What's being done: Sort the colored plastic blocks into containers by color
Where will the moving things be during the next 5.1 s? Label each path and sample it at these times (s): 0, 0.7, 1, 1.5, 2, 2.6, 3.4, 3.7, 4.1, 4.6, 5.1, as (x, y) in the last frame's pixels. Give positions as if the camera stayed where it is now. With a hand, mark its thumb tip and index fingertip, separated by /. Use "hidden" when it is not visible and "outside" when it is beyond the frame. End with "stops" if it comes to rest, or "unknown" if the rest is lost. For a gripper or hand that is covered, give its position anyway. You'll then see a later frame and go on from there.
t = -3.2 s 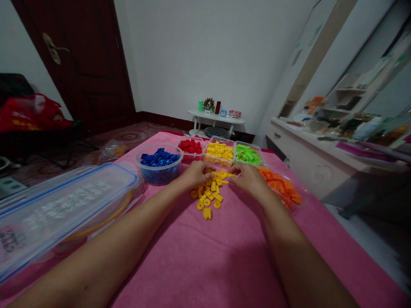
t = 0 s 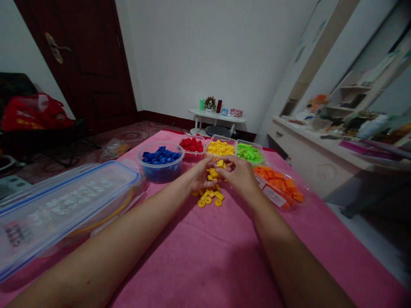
left hand: (214, 157)/(220, 165) (211, 157)/(214, 160) (211, 159)/(214, 161) (212, 161)/(215, 163) (212, 162)/(216, 164) (212, 161)/(215, 163) (219, 164)/(222, 168) unknown
right hand: (220, 168)/(218, 162) (217, 190)/(217, 188) (217, 187)/(218, 185) (228, 182)/(224, 178) (227, 184)/(225, 184) (226, 183)/(225, 178) (236, 152)/(235, 148) (255, 144)/(252, 142) (237, 157)/(232, 156) (219, 195)/(221, 187) (213, 191)/(214, 189)

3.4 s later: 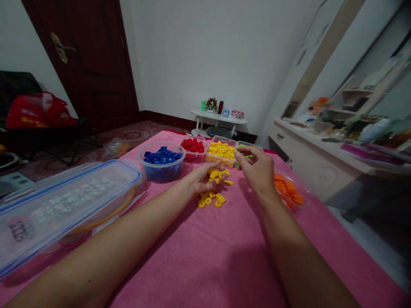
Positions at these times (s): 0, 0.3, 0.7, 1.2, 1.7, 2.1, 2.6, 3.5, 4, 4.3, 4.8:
handful of yellow blocks: hidden hidden hidden hidden hidden (212, 173) (193, 158) (203, 173) stops
right hand: (236, 153)/(235, 150) (256, 145)/(252, 144) (237, 158)/(232, 158) (219, 196)/(221, 188) (213, 192)/(214, 190) (213, 168)/(214, 162) (192, 197)/(194, 166) (225, 181)/(220, 176) (220, 189)/(217, 189) (217, 200)/(217, 201) (223, 194)/(221, 196)

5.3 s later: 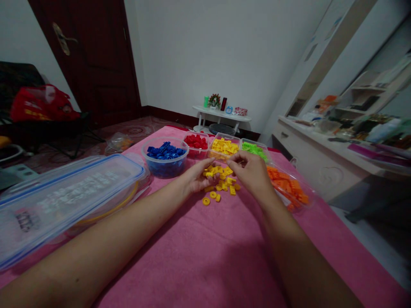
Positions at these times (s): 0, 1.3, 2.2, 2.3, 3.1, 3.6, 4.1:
left hand: (215, 160)/(219, 164) (209, 159)/(211, 158) (215, 166)/(214, 166) (218, 176)/(217, 173) (220, 174)/(219, 179) (215, 167)/(217, 167) unknown
right hand: (229, 162)/(228, 165) (225, 163)/(222, 163) (233, 175)/(227, 174) (234, 176)/(228, 174) (230, 183)/(225, 177) (226, 181)/(225, 179) (226, 178)/(227, 178)

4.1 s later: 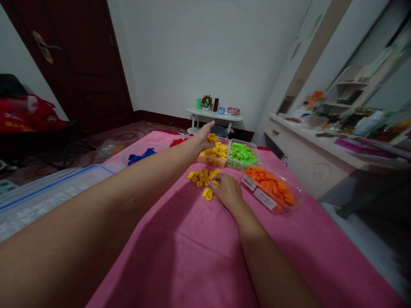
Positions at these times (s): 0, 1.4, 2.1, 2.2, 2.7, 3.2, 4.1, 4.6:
handful of yellow blocks: hidden hidden hidden hidden hidden (179, 177) (185, 181) (188, 183)
right hand: (212, 182)/(214, 182) (209, 181)/(209, 175) (216, 185)/(214, 178) (213, 188)/(210, 182) (214, 183)/(214, 177) (206, 179)/(205, 177) (207, 183)/(206, 177) (195, 177)/(197, 169)

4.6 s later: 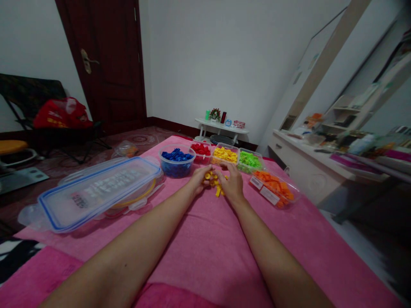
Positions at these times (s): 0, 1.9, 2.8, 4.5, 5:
handful of yellow blocks: (210, 176) (203, 173) (208, 180) (223, 162) (229, 145)
left hand: (213, 163)/(215, 170) (204, 164)/(206, 167) (216, 171)/(218, 173) (228, 159)/(226, 162) (236, 137)/(235, 141)
right hand: (217, 172)/(218, 166) (207, 195)/(205, 194) (226, 170)/(225, 170) (237, 180)/(234, 183) (236, 180)/(234, 183)

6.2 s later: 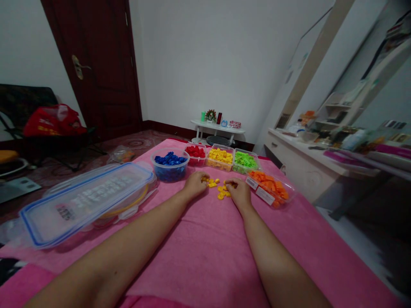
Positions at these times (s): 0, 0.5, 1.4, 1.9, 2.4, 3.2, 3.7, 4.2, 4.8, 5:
handful of yellow blocks: hidden (205, 173) (211, 172) (210, 174) (208, 177) hidden hidden (209, 183) stops
left hand: (205, 183)/(210, 178) (202, 174)/(209, 171) (211, 174)/(212, 171) (209, 182)/(209, 179) (215, 180)/(214, 181) (226, 198)/(222, 195) (225, 200)/(224, 197) (212, 172)/(216, 177) (214, 174)/(216, 176) (217, 176)/(218, 178)
right hand: (229, 184)/(225, 182) (227, 177)/(227, 170) (227, 176)/(225, 175) (230, 176)/(228, 175) (228, 175)/(226, 174) (232, 190)/(230, 188) (230, 199)/(227, 193) (220, 180)/(217, 172) (228, 192)/(228, 186) (228, 193)/(230, 187)

